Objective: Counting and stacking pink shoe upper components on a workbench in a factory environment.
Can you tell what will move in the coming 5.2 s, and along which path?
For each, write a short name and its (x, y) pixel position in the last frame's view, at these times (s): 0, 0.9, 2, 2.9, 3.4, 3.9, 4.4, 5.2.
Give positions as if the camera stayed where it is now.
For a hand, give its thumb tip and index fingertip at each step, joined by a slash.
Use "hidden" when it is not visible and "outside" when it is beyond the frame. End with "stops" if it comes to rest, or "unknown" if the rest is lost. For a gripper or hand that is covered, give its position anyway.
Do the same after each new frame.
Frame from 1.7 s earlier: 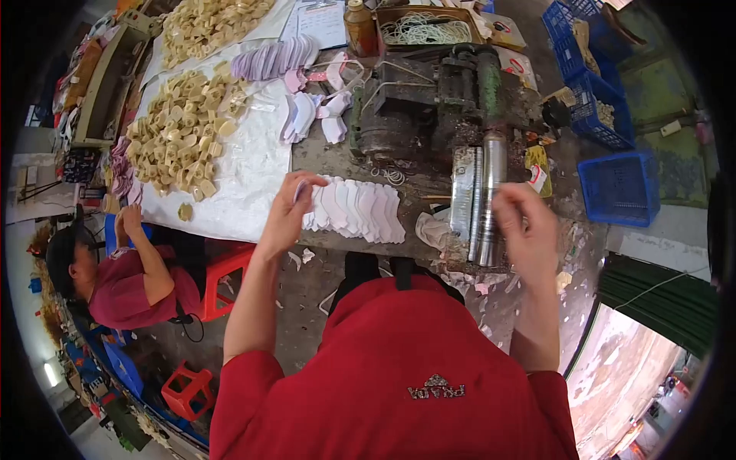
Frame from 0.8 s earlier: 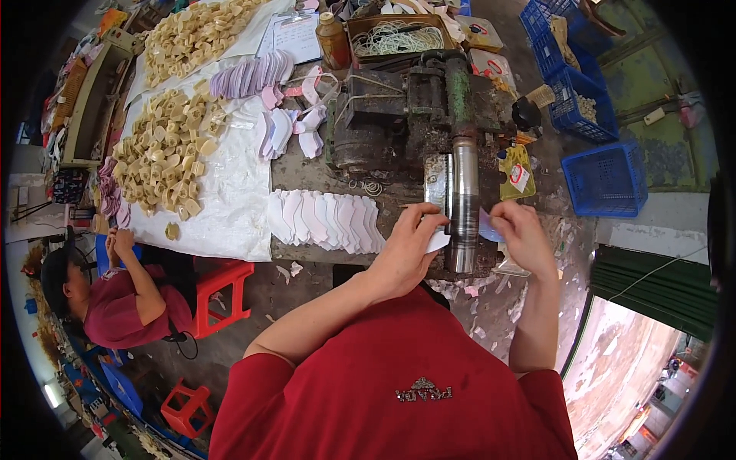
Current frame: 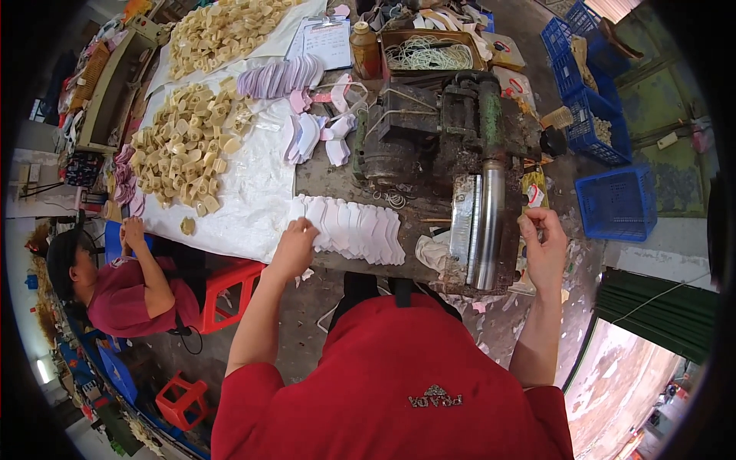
left hand: (305, 246)/(315, 239) (458, 238)/(458, 223) (316, 156)/(309, 136) (291, 145)/(294, 145) (291, 148)/(292, 148) (278, 144)/(288, 144) (277, 146)/(287, 145) (297, 147)/(289, 145)
right hand: (523, 220)/(525, 215) (506, 242)/(506, 240) (533, 232)/(534, 229) (323, 170)/(332, 160) (315, 156)/(325, 155) (317, 153)/(325, 156) (321, 154)/(328, 154) (319, 151)/(329, 150)

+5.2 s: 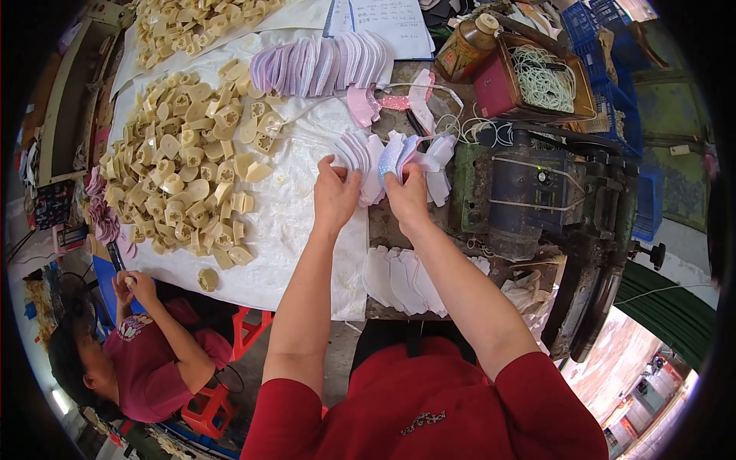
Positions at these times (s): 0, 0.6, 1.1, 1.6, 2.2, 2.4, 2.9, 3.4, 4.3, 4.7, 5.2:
stack of pink and lilac shoe upper pieces: (375, 163) (367, 164) (369, 200) (409, 230) (452, 278) (458, 282) (461, 293) (466, 304) stops
left hand: (360, 172)/(339, 163) (356, 166)/(351, 160) (349, 203)/(340, 190) (408, 242)/(388, 209) (418, 278)/(433, 249) (403, 291)/(432, 266) (454, 312)/(461, 265) (448, 314)/(461, 281) (445, 303)/(472, 270) (437, 291)/(462, 271) (439, 287)/(467, 276)
right hand: (386, 175)/(397, 171) (373, 177)/(381, 172) (395, 204)/(391, 194) (419, 255)/(431, 232) (477, 293)/(484, 261) (508, 274)/(524, 256) (476, 307)/(486, 293) (520, 305)/(508, 288) (456, 344)/(496, 274) (483, 331)/(508, 284) (475, 329)/(499, 288)

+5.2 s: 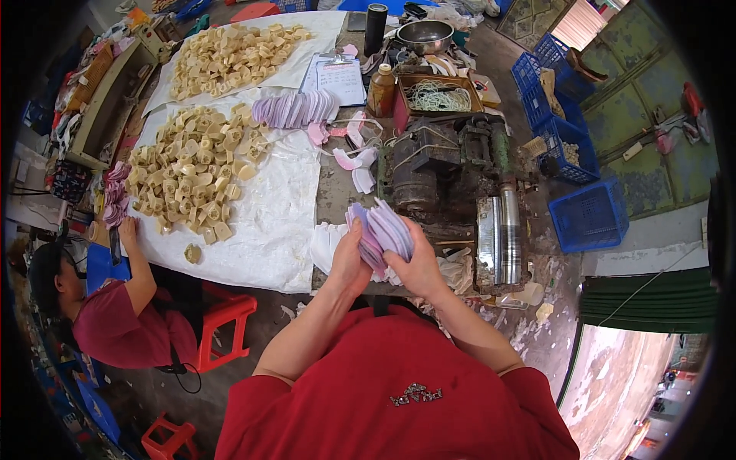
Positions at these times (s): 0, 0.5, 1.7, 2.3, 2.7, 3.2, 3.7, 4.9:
stack of pink and lilac shoe upper pieces: (381, 235) (379, 230) (406, 223) (402, 234) (406, 230) (405, 230) (413, 233) (457, 242)
pale blue shoe upper piece: hidden hidden hidden hidden hidden hidden (427, 227) (523, 233)
left hand: (354, 219)/(378, 217) (366, 223)/(386, 221) (393, 225)/(412, 216) (383, 247)/(415, 212) (380, 235)/(414, 201) (421, 233)/(420, 215) (424, 239)/(427, 218) (456, 255)/(463, 228)
right hand: (388, 254)/(399, 215) (380, 255)/(397, 215) (393, 262)/(421, 208) (397, 274)/(417, 222) (401, 269)/(425, 218) (401, 275)/(424, 232) (456, 244)/(461, 231) (530, 228)/(530, 226)

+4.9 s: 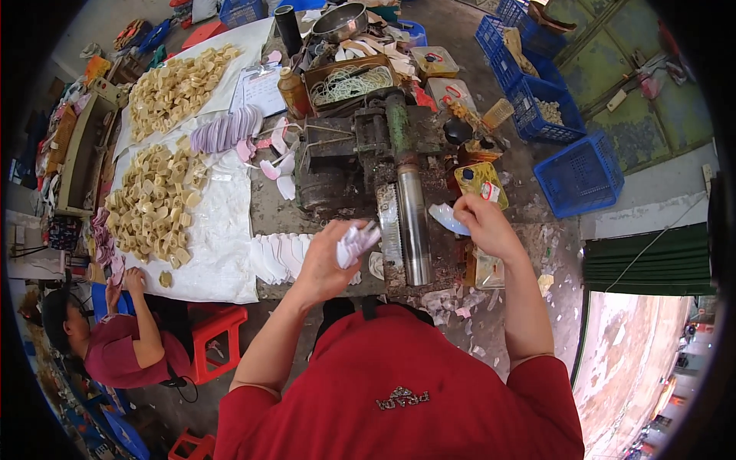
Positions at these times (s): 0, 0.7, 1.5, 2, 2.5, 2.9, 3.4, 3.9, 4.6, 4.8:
stack of pink and lilac shoe upper pieces: (357, 243) (316, 259) (348, 244) (335, 234) (374, 253) (316, 278) (344, 239) (344, 232) (345, 247) (301, 254)
pink and lilac shoe upper piece: hidden hidden (368, 240) (427, 210) (392, 243) hidden hidden hidden hidden hidden
pink shoe upper piece: hidden hidden hidden hidden hidden hidden (366, 238) (387, 236) (383, 244) hidden
left hand: (358, 256)/(361, 226) (312, 268)/(317, 243) (374, 258)/(370, 226) (356, 245)/(348, 220) (370, 277)/(379, 237) (306, 288)/(318, 264) (366, 254)/(364, 221) (369, 243)/(359, 217) (347, 263)/(351, 235) (300, 264)/(307, 239)
right hand: (457, 211)/(458, 208) (450, 210)/(457, 192) (380, 252)/(389, 247) (437, 214)/(443, 214) (441, 215)/(447, 207) (450, 211)/(454, 205) (370, 251)/(379, 243) (395, 242)/(400, 239) (453, 208)/(456, 203) (451, 209)/(456, 203)

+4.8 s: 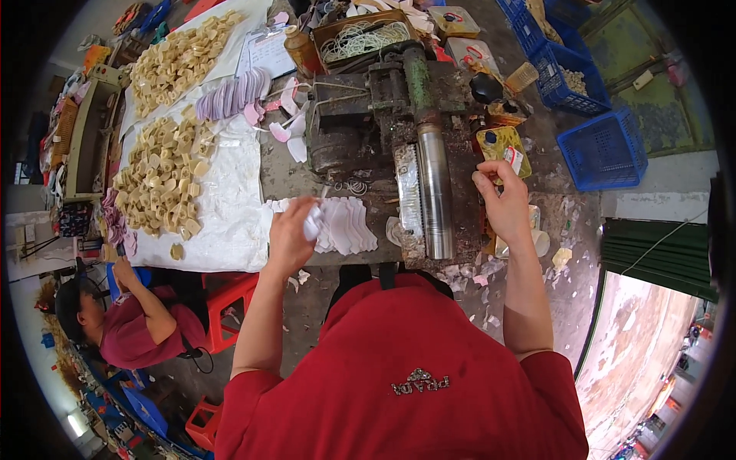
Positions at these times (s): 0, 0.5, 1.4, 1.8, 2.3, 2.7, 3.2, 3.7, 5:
stack of pink and lilac shoe upper pieces: (313, 221) (324, 205) (365, 202) (366, 201) (366, 202) (373, 205) (351, 196) (380, 213) (351, 208)
pale blue shoe upper piece: hidden hidden (386, 196) (387, 195) (386, 197) (396, 199) (464, 177) (397, 208) hidden
left hand: (312, 231)/(319, 204) (348, 223)/(340, 190) (396, 224)/(377, 184) (395, 221)/(380, 181) (394, 223)/(377, 185) (402, 228)/(380, 181) (380, 215)/(368, 177) (382, 236)/(387, 196) (381, 233)/(364, 179)
right hand: (476, 176)/(481, 169) (428, 208)/(431, 198) (403, 217)/(410, 211) (403, 216)/(412, 209) (403, 217)/(413, 213) (406, 211)/(417, 208) (479, 171)/(482, 171) (473, 201)/(468, 192) (385, 224)/(394, 219)

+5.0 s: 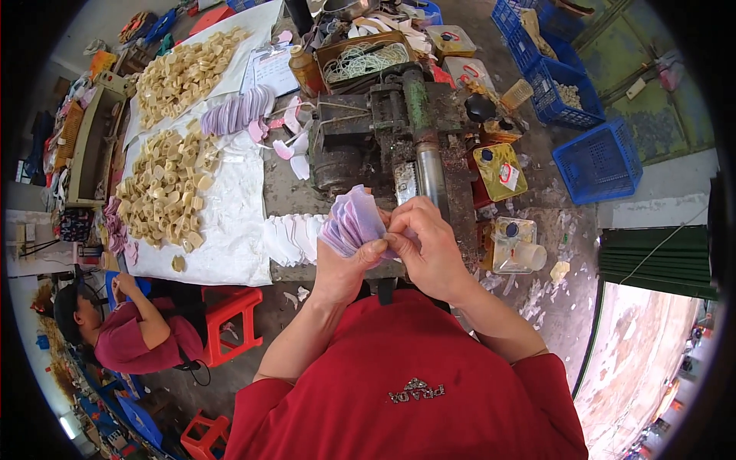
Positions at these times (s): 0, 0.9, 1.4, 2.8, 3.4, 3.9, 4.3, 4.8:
stack of pink and lilac shoe upper pieces: (354, 222) (396, 238) (309, 264) (362, 229) (316, 229) (300, 235) (354, 226) (352, 222)
lilac shoe upper piece: (368, 215) (410, 221) hidden hidden hidden hidden hidden hidden
pink shoe upper piece: hidden hidden hidden (476, 198) (359, 215) hidden hidden hidden
pink shoe upper piece: hidden hidden hidden hidden hidden hidden (370, 221) (463, 190)
left hand: (383, 245)/(367, 195) (388, 261)/(399, 221) (298, 275)/(309, 253) (375, 240)/(372, 203) (324, 241)/(325, 211) (313, 259)/(312, 224) (384, 242)/(365, 191) (368, 235)/(359, 196)
right hand: (387, 237)/(395, 232) (487, 188)/(488, 175) (487, 187)/(491, 174) (497, 196)/(498, 195) (559, 399)/(549, 409) (418, 261)/(414, 253) (383, 233)/(391, 230) (484, 188)/(484, 184)

